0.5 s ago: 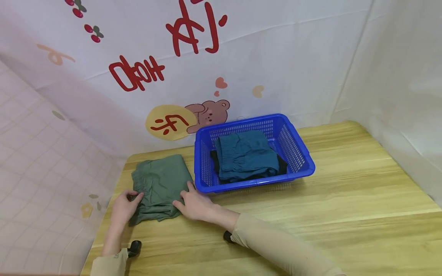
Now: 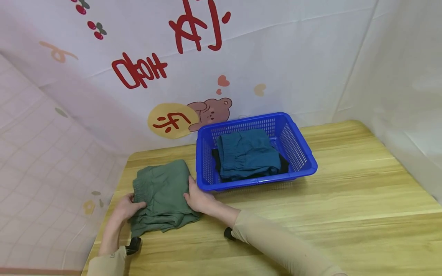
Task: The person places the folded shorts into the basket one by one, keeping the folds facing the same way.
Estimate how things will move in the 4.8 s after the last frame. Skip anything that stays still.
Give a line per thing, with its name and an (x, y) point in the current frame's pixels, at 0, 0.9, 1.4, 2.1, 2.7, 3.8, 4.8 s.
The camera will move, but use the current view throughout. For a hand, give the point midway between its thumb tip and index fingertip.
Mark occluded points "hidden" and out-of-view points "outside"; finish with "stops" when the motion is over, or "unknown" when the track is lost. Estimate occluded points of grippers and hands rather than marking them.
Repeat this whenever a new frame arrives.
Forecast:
folded green shorts: (164, 196) (171, 211) (184, 224) (219, 233) (255, 228) (268, 223) (277, 211)
left hand: (139, 200) (143, 206) (155, 217) (192, 224) (225, 218) (243, 217) (242, 212)
right hand: (186, 186) (189, 199) (201, 213) (237, 223) (270, 212) (279, 209) (295, 196)

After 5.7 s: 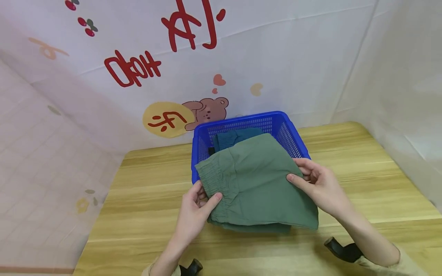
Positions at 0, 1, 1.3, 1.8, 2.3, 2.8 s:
folded green shorts: (257, 184) (235, 120) (226, 126) (229, 139) (247, 148) (246, 151)
left hand: (219, 188) (199, 125) (190, 123) (197, 129) (216, 136) (222, 148)
right hand: (289, 170) (266, 104) (253, 108) (253, 118) (266, 127) (265, 145)

